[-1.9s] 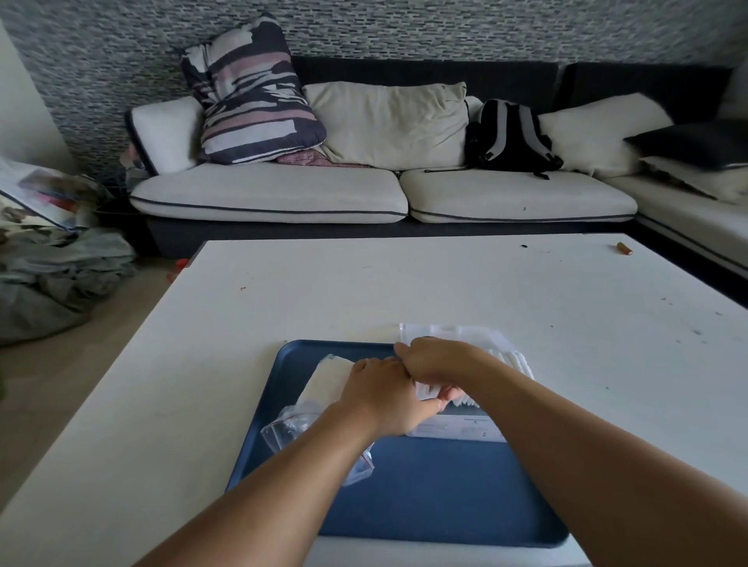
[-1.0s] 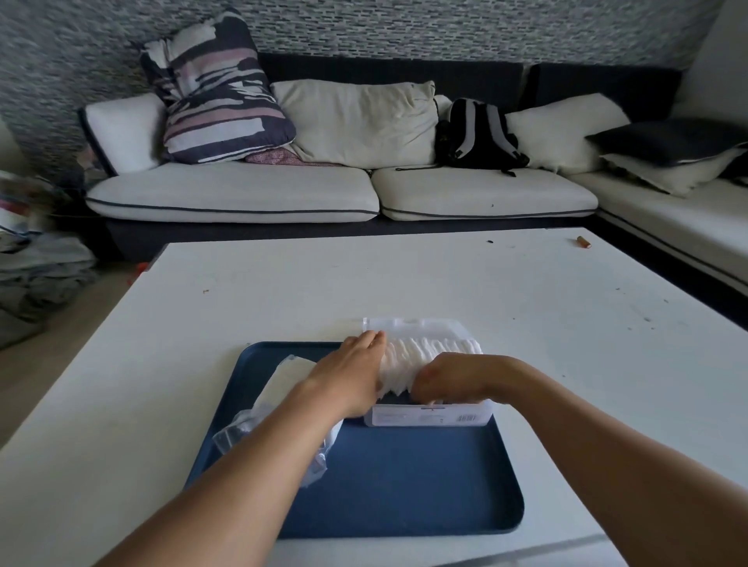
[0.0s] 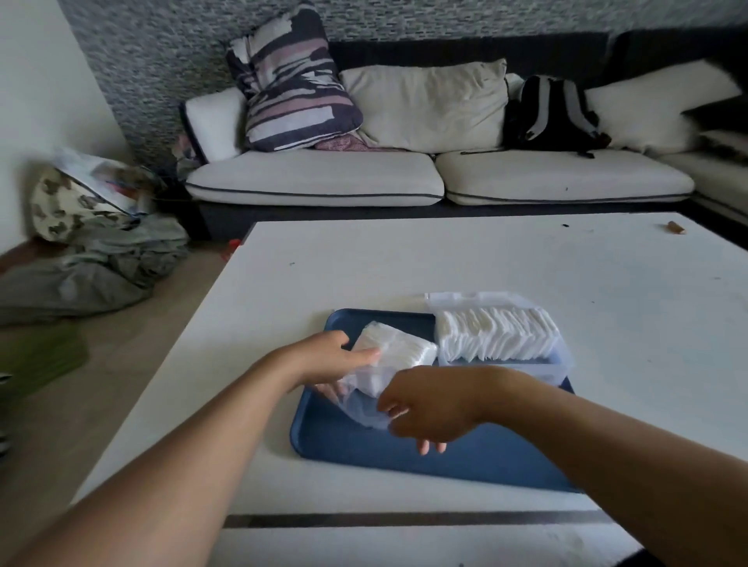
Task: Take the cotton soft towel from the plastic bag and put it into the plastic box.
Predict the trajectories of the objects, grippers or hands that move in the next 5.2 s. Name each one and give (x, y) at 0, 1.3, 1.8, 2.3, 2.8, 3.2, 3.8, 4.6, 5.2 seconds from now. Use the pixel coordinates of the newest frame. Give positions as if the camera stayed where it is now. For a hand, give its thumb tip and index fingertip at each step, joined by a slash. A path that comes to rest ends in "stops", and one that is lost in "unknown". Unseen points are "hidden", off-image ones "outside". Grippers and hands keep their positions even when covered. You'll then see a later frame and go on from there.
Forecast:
clear plastic zip bag: (376, 368) (388, 335) (391, 318) (392, 313) (387, 342) (401, 369) stops
stack of white cotton towels: hidden hidden (383, 322) (387, 314) (480, 278) (449, 278) (431, 269) (440, 268) (434, 287)
left hand: (385, 351)/(348, 350) (379, 336)/(382, 346) (376, 301)/(379, 314) (372, 294)/(375, 303) (351, 313)/(324, 319) (431, 233)/(453, 249) (419, 238)/(445, 244) (430, 256)/(453, 248) (444, 258)/(464, 286)
right hand: (398, 420)/(396, 427) (398, 339)/(401, 336) (387, 343)/(391, 306) (399, 334)/(408, 313) (469, 299)/(461, 271) (441, 308)/(419, 258) (409, 270)/(414, 229) (411, 307)/(434, 223) (415, 334)/(420, 234)

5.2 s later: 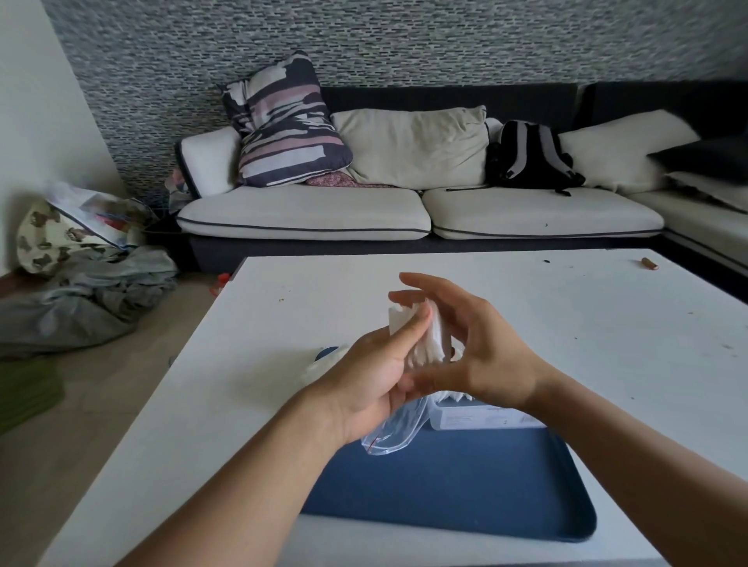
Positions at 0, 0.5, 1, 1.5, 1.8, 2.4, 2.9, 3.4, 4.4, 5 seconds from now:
clear plastic zip bag: (389, 427) (389, 427) (389, 427) (389, 427) (389, 427) (389, 427) (389, 427) (389, 427) (361, 398) (351, 389)
stack of white cotton towels: (421, 333) (403, 327) (409, 343) (414, 348) (406, 344) (424, 361) (532, 378) (525, 384) stops
left hand: (429, 306)/(449, 331) (436, 319)/(439, 319) (441, 334)/(445, 327) (387, 276)/(422, 316) (393, 303)/(428, 316) (424, 333)/(452, 347) (490, 390)/(469, 357) (445, 400)/(459, 412) (333, 363)/(314, 378) (317, 372)/(324, 375)
right hand: (403, 382)/(406, 281) (397, 366)/(402, 312) (397, 408)/(385, 296) (414, 363)/(390, 333) (393, 368)/(384, 294) (409, 366)/(411, 311) (520, 378)/(541, 382) (537, 391)/(541, 378) (405, 413)/(382, 417) (348, 406)/(339, 373)

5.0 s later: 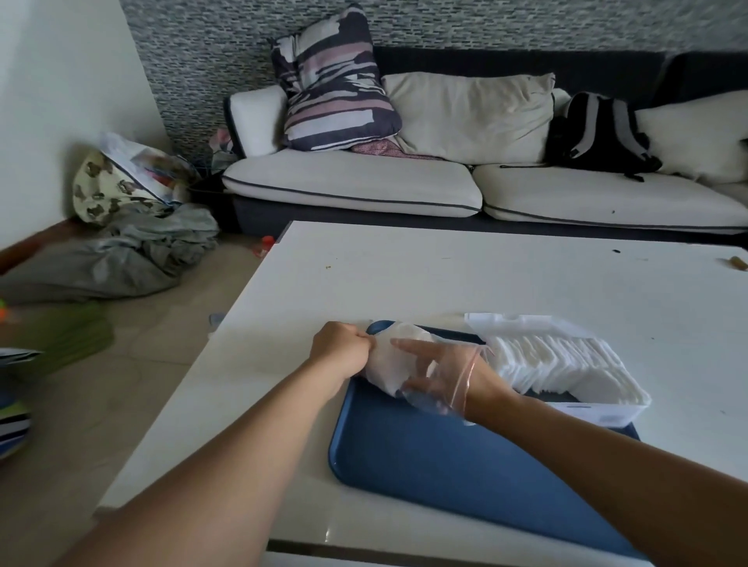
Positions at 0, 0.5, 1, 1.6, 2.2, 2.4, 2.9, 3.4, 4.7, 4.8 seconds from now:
clear plastic zip bag: (415, 367) (425, 372) (419, 367) (556, 404) stops
stack of white cotton towels: hidden (403, 367) (414, 368) (536, 290) (524, 316) (512, 314) (515, 316) (511, 303) (507, 308) (486, 317)
left hand: (370, 345)/(377, 349) (383, 355)/(381, 352) (370, 339)/(367, 345) (494, 252)/(520, 314) (515, 264)/(570, 303) (504, 270)/(555, 299) (518, 264)/(558, 297) (530, 264)/(551, 282) (440, 213)/(479, 245) (426, 212)/(470, 233)
right hand: (404, 384)/(394, 348) (405, 400)/(394, 380) (411, 396)/(426, 379) (543, 294)/(522, 290) (547, 314)/(527, 313) (508, 338)/(492, 279) (514, 355)/(502, 268) (492, 344)/(489, 249) (517, 326)/(484, 295) (499, 336)/(467, 293)

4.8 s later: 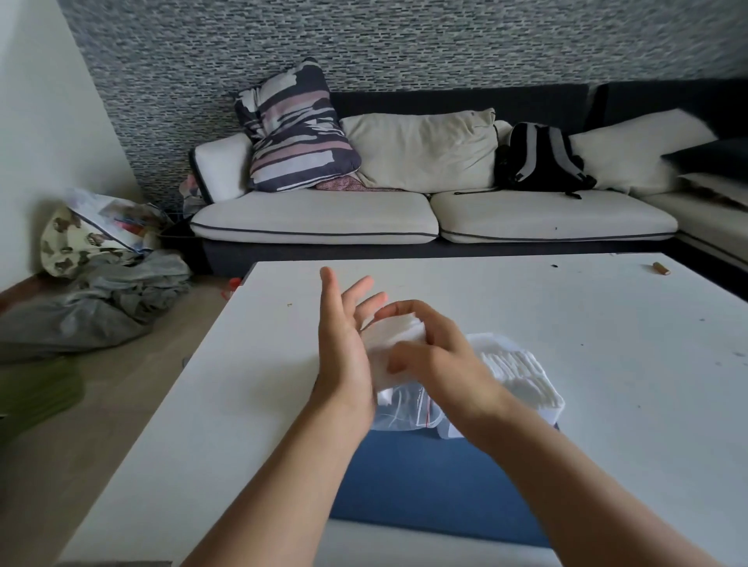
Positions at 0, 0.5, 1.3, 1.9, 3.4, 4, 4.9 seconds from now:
stack of white cotton towels: (392, 348) (407, 333) (409, 350) (433, 343) (515, 375) (507, 397) hidden
left hand: (332, 266)/(381, 275) (385, 295)/(422, 324) (358, 295)/(401, 290) (453, 310)/(419, 300) (491, 388)/(479, 369) (449, 416)/(451, 416) (382, 321)/(381, 324)
right hand: (397, 364)/(376, 329) (388, 307)/(387, 326) (433, 289)/(410, 331) (457, 311)/(474, 341) (502, 360)/(539, 376) (502, 405)/(518, 388) (432, 383)/(440, 386)

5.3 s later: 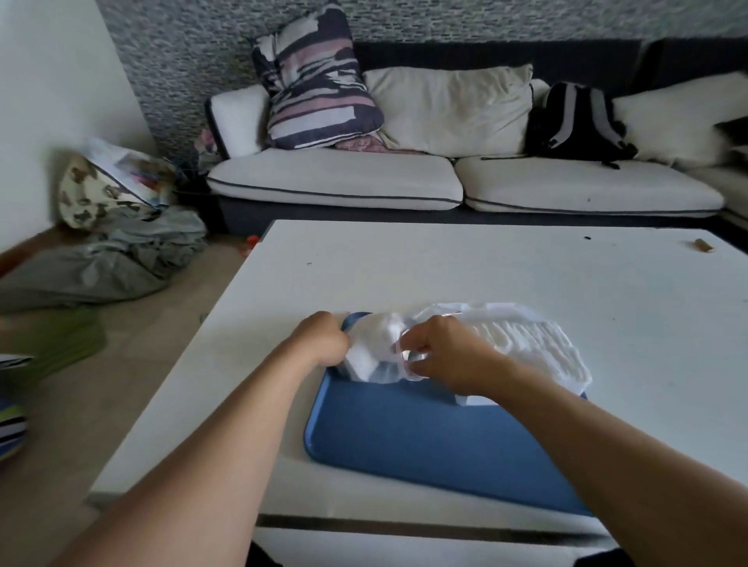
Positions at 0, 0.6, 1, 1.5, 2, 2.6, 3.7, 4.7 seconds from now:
clear plastic zip bag: (380, 347) (409, 330) (421, 333) (415, 330) (407, 327) (450, 371) stops
stack of white cotton towels: hidden (392, 334) (405, 337) (410, 338) (410, 325) (443, 301) (435, 299) (429, 292)
left hand: (337, 341)/(331, 350) (378, 316)/(386, 319) (385, 323)/(400, 321) (372, 322)/(391, 316) (353, 325)/(369, 316) (399, 240)/(389, 279) (423, 242)/(462, 271) (446, 251)/(447, 268)
right hand: (415, 364)/(405, 364) (428, 327)/(407, 329) (418, 320)/(395, 328) (405, 352)/(416, 330) (417, 345)/(427, 337) (443, 322)/(440, 290) (460, 298)/(444, 275) (457, 291)/(439, 280)

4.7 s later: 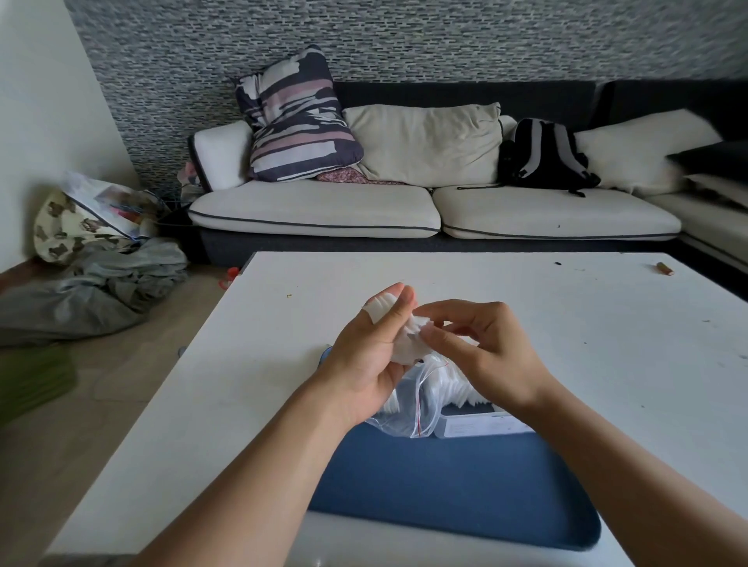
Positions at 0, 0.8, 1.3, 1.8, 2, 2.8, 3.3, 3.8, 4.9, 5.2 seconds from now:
stack of white cotton towels: (400, 329) (406, 337) (417, 344) (419, 358) (424, 350) (480, 345) (506, 343) (491, 393) hidden hidden
left hand: (414, 289)/(419, 303) (430, 312)/(420, 297) (465, 357)/(462, 330) (431, 380)/(455, 346) (431, 311)/(445, 325) (436, 310)/(462, 333) (484, 324)/(461, 323) (454, 421)/(448, 424) (437, 413)/(442, 423) (447, 409)/(451, 422)
right hand: (426, 327)/(409, 317) (421, 351)/(413, 327) (400, 396)/(400, 293) (437, 383)/(404, 311) (431, 359)/(411, 339) (427, 302)/(438, 352) (494, 340)/(507, 351) (477, 407)/(499, 405) (467, 399)/(464, 419) (469, 405)/(466, 412)

